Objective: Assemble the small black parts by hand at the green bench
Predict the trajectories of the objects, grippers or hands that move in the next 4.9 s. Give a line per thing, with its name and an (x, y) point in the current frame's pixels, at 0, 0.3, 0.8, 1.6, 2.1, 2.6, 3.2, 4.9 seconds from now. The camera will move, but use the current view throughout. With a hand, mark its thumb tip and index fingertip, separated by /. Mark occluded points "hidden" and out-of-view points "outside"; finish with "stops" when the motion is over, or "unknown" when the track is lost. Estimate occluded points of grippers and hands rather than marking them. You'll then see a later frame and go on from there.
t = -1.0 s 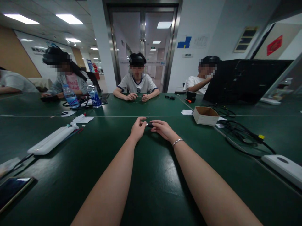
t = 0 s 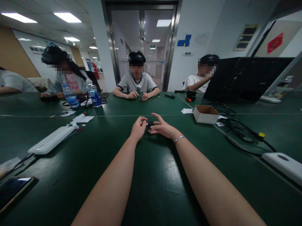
small black part with silver metal tip: (150, 124) (150, 124) (150, 124) (151, 124) (151, 124) (151, 125) (150, 125) (105, 155)
left hand: (145, 122)/(147, 120) (145, 121)/(147, 120) (145, 121)/(147, 121) (146, 122)/(148, 121) (145, 121)/(148, 121) (146, 122)/(148, 122) (147, 121)/(147, 122) (104, 160)/(107, 158)
right hand: (149, 125)/(150, 116) (150, 123)/(150, 117) (149, 126)/(149, 116) (151, 125)/(149, 118) (151, 123)/(150, 119) (151, 125)/(148, 121) (149, 127)/(149, 122) unknown

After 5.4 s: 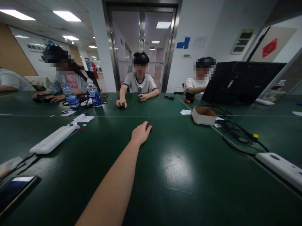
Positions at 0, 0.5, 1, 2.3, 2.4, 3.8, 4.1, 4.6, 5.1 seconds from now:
left hand: (152, 127)/(150, 127) (149, 127)/(150, 125) (146, 121)/(145, 120) (147, 122)/(146, 123) (147, 122)/(146, 123) (147, 121)/(145, 125) (146, 120)/(144, 125) stops

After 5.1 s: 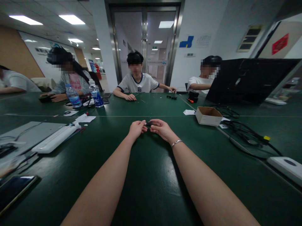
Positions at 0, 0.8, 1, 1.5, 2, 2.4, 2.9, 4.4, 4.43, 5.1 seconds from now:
left hand: (145, 121)/(146, 125) (144, 119)/(146, 126) (145, 119)/(146, 127) (147, 120)/(146, 128) (148, 126)/(148, 123) (145, 121)/(145, 121) stops

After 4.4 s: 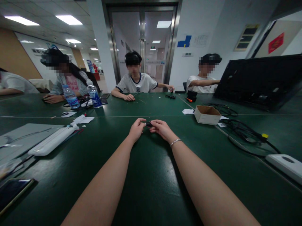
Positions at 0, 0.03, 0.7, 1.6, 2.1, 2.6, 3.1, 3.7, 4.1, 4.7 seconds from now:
right hand: (150, 123)/(150, 123) (150, 123)/(150, 123) (149, 123)/(150, 123) (150, 123)/(150, 122) (150, 121)/(151, 121) (150, 123)/(151, 118) stops

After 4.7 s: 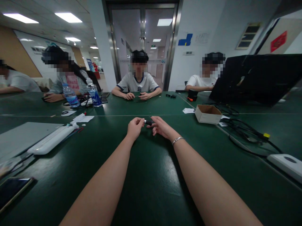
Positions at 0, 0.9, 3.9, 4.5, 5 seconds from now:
small black part with silver metal tip: (149, 122) (148, 123) hidden hidden (175, 140)

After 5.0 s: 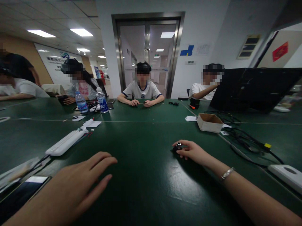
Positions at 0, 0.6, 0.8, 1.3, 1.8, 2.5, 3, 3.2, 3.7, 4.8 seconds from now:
small black part with silver metal tip: (177, 148) (159, 131) (158, 132) (157, 132) (157, 130) stops
left hand: (105, 181)/(113, 164) (151, 124)/(150, 120) (155, 129)/(155, 127) (156, 132)/(154, 131) (153, 128)/(153, 130) (153, 127)/(152, 131) (152, 127)/(152, 132) (152, 127)/(152, 132) (151, 126)/(152, 132) (152, 126)/(152, 125)
right hand: (176, 152)/(173, 146) (155, 135)/(156, 132) (155, 136)/(155, 133) (157, 133)/(155, 130) (159, 131)/(158, 127) (160, 132)/(158, 127) (160, 132)/(158, 127) (160, 133)/(158, 127) (159, 133)/(158, 127) (158, 130)/(158, 126)

